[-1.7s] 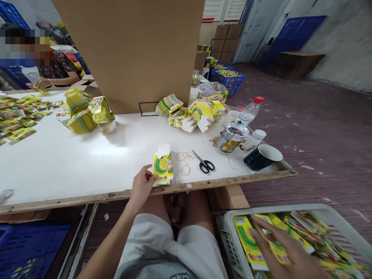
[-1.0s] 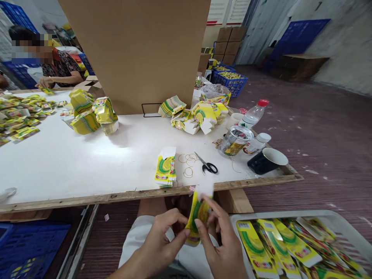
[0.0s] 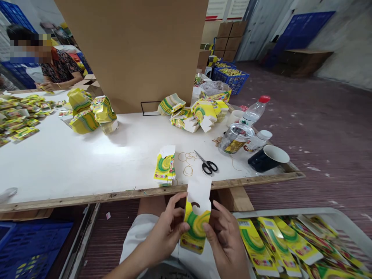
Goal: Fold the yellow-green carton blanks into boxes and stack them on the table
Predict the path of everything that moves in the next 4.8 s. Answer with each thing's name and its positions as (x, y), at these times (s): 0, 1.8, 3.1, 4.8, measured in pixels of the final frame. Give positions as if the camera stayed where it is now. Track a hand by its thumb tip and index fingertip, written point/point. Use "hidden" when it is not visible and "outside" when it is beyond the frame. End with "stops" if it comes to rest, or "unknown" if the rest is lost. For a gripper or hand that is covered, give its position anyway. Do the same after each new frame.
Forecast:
yellow-green carton: (196, 222) (252, 239) (252, 239) hidden
yellow-green carton: (165, 164) (162, 172) (190, 216) (253, 233)
left hand: (192, 223)/(188, 197) (156, 175)/(156, 169) (187, 217)/(181, 194) (157, 175)/(157, 169)
right hand: (206, 222)/(208, 204) (227, 223)/(225, 215) (198, 215)/(201, 200) (228, 218)/(227, 207)

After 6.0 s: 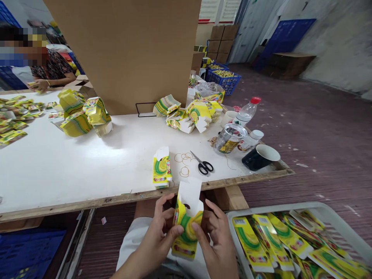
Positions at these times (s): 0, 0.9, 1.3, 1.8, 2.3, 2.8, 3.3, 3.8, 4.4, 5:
yellow-green carton: (188, 226) (185, 234) (185, 232) (197, 241) (248, 236) (252, 244) stops
yellow-green carton: (161, 167) (161, 167) (161, 167) (161, 167) (160, 167) (193, 211) (170, 201) (179, 228) (191, 222) (192, 239)
left hand: (184, 224)/(178, 197) (185, 233)/(188, 213) (186, 233)/(186, 208) (199, 240)/(198, 215) (156, 172)/(151, 163) (192, 225)/(196, 219) (177, 209)/(175, 207) (174, 207)/(195, 223) (190, 224)/(187, 208) (189, 243)/(186, 202)
right hand: (197, 222)/(199, 205) (205, 223)/(195, 214) (187, 222)/(187, 209) (200, 224)/(194, 215) (239, 235)/(235, 223) (191, 216)/(192, 198) (180, 243)/(182, 218) (186, 219)/(181, 208) (195, 217)/(194, 209) (202, 217)/(200, 204)

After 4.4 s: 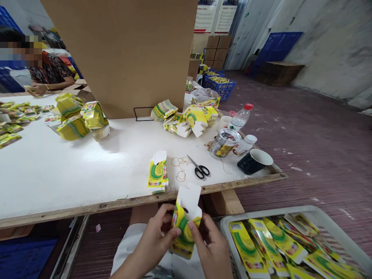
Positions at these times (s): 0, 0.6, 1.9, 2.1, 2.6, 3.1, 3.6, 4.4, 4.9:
yellow-green carton: (185, 226) (185, 244) (201, 242) (204, 236) (337, 263) hidden hidden hidden hidden
yellow-green carton: (157, 170) (157, 170) (157, 170) (157, 170) (157, 170) (157, 170) (157, 171) (186, 216) (181, 232)
left hand: (185, 229)/(182, 213) (184, 248)/(182, 206) (198, 226)/(199, 222) (199, 229)/(201, 222) (165, 198)/(167, 190) (155, 190)/(154, 180) (155, 178)/(150, 173) (178, 226)/(179, 231) (178, 222)/(186, 218)
right hand: (190, 222)/(190, 213) (197, 222)/(195, 208) (206, 228)/(203, 228) (206, 227)/(204, 218) (319, 250)/(352, 247) (315, 250)/(333, 250) (283, 238)/(285, 234) (186, 221)/(189, 200) (190, 229)/(197, 211)

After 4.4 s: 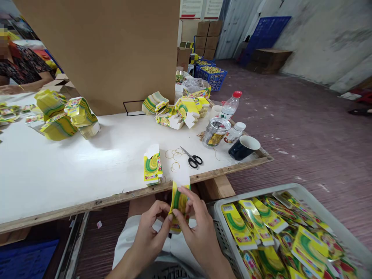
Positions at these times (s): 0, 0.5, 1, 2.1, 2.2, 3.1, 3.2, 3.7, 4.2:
yellow-green carton: (180, 203) (175, 218) (171, 204) (174, 213) (174, 214) (172, 222) (172, 221) (178, 223) (249, 217)
left hand: (172, 214)/(173, 218) (172, 210)/(180, 205) (169, 207)/(172, 193) (175, 209)/(170, 190) (173, 214)/(163, 187) (171, 218)/(171, 200) (172, 217)/(173, 198) (180, 221)/(177, 200) (146, 172)/(136, 162)
right hand: (180, 208)/(181, 188) (184, 215)/(189, 197) (175, 215)/(180, 194) (184, 210)/(181, 203) (186, 212)/(186, 197) (187, 214)/(178, 205) (181, 213)/(178, 199) (186, 206)/(181, 196) (253, 230)/(249, 217)

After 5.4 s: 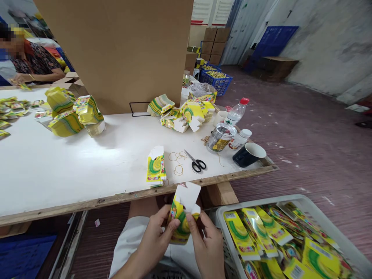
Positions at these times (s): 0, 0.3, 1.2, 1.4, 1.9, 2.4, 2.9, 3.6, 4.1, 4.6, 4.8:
yellow-green carton: (183, 218) (182, 231) (182, 232) (185, 232) (193, 218) (272, 226) (277, 227) stops
yellow-green carton: (155, 166) (155, 166) (155, 166) (155, 166) (155, 166) (155, 167) (185, 204) (181, 231) (183, 221) (183, 233) (182, 227)
left hand: (181, 217)/(181, 214) (178, 230)/(179, 206) (180, 226)/(181, 204) (183, 228)/(183, 205) (190, 222)/(196, 218) (149, 172)/(146, 170) (178, 223)/(176, 229) (180, 224)/(190, 224) (179, 220)/(179, 197) (183, 226)/(182, 202) (182, 221)/(182, 203)
right hand: (187, 215)/(185, 212) (193, 224)/(190, 209) (186, 217)/(186, 204) (189, 213)/(187, 206) (195, 220)/(192, 220) (260, 231)/(260, 224) (181, 219)/(181, 197) (189, 222)/(193, 208) (193, 217)/(192, 201) (195, 213)/(188, 203) (190, 215)/(185, 205)

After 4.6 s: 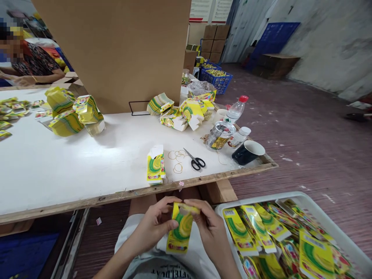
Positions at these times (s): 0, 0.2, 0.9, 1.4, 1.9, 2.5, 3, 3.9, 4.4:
yellow-green carton: (180, 228) (179, 223) (243, 241) (315, 261) stops
yellow-green carton: (155, 164) (155, 164) (154, 166) (176, 200) (185, 235) (188, 232) (187, 233) (274, 263) (269, 264)
yellow-green carton: hidden hidden hidden (155, 165) (155, 165) (155, 165) (155, 165) (155, 165) (177, 198)
left hand: (182, 223)/(181, 199) (180, 217)/(181, 201) (161, 181)/(155, 168) (164, 201)/(166, 195) (185, 231)/(196, 223) (182, 230)/(183, 207) (184, 228)/(187, 210) (157, 177)/(149, 164) (162, 206)/(165, 205)

